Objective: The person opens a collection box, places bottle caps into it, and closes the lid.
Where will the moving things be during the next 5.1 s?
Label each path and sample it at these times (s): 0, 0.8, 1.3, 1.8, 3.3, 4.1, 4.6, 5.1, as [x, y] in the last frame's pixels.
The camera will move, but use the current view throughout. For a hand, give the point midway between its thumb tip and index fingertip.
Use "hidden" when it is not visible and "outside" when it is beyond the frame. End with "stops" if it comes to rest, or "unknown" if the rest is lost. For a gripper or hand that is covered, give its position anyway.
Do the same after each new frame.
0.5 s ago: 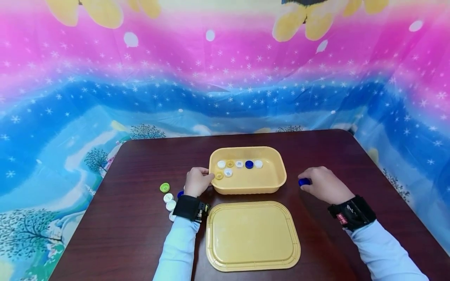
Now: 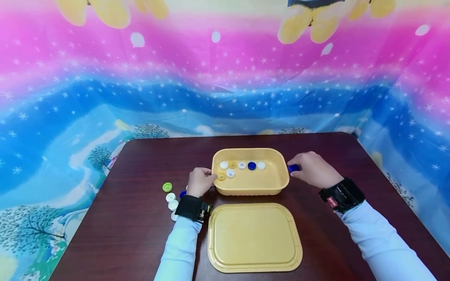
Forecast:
blue bottle cap: [294, 168] [260, 156] [246, 160] [238, 170] stops
right hand: [289, 172] [257, 161] [243, 164] [241, 174] [240, 173] [250, 161] [273, 158] [285, 166]

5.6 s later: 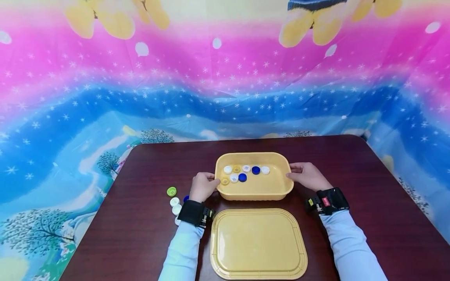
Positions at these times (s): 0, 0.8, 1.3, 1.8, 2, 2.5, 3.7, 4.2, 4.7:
green bottle cap: [172, 191] [172, 191] [172, 191] [172, 191] [172, 191] hidden [187, 166] [224, 155] [257, 159]
left hand: [219, 179] [217, 179] [210, 175] [177, 176] [172, 182] [176, 187] [191, 168] [228, 157] [261, 161]

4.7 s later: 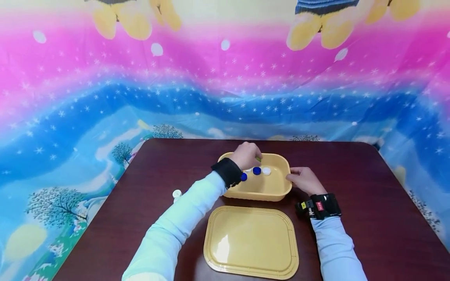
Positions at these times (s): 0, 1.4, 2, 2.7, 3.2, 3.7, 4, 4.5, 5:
green bottle cap: [258, 159] hidden hidden [277, 173] stops
left hand: [262, 162] [281, 175] [282, 174] [271, 161] [236, 156] [204, 164] [191, 171] [180, 185] [181, 190]

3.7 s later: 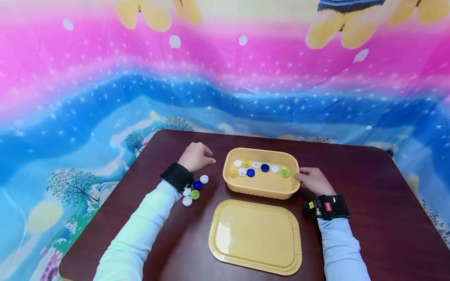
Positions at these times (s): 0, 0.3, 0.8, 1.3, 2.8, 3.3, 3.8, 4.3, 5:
white bottle cap: [185, 184] [185, 184] [185, 184] hidden hidden hidden [236, 151] hidden hidden
left hand: [214, 158] [201, 164] [190, 177] [190, 181] [189, 177] [205, 161] [237, 154] [258, 155] [280, 171]

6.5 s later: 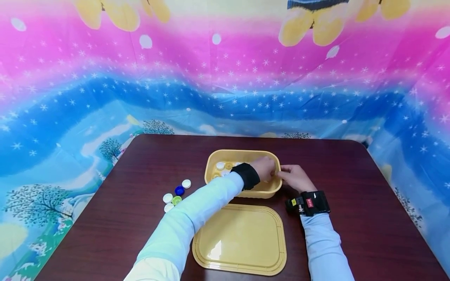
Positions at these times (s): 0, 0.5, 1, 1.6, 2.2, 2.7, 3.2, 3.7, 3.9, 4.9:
white bottle cap: [186, 183] [186, 183] [186, 183] [186, 183] [186, 183] [186, 183] [187, 183] [186, 179] [187, 174] [236, 162]
left hand: [268, 176] [267, 174] [258, 164] [211, 158] [192, 176] [192, 183] [191, 184] [191, 179] [191, 175] [238, 166]

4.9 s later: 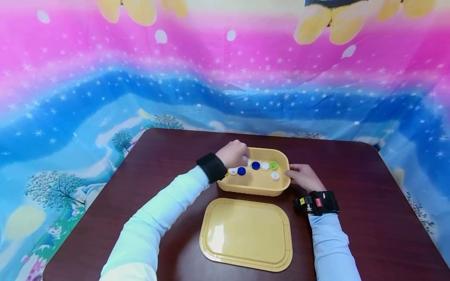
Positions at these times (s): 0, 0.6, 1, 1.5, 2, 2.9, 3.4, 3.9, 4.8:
white bottle cap: [245, 159] [264, 169] hidden hidden hidden [269, 176] stops
left hand: [247, 163] [263, 168] [266, 172] [269, 172] [271, 173] [268, 172] [252, 158] [208, 156] [192, 183]

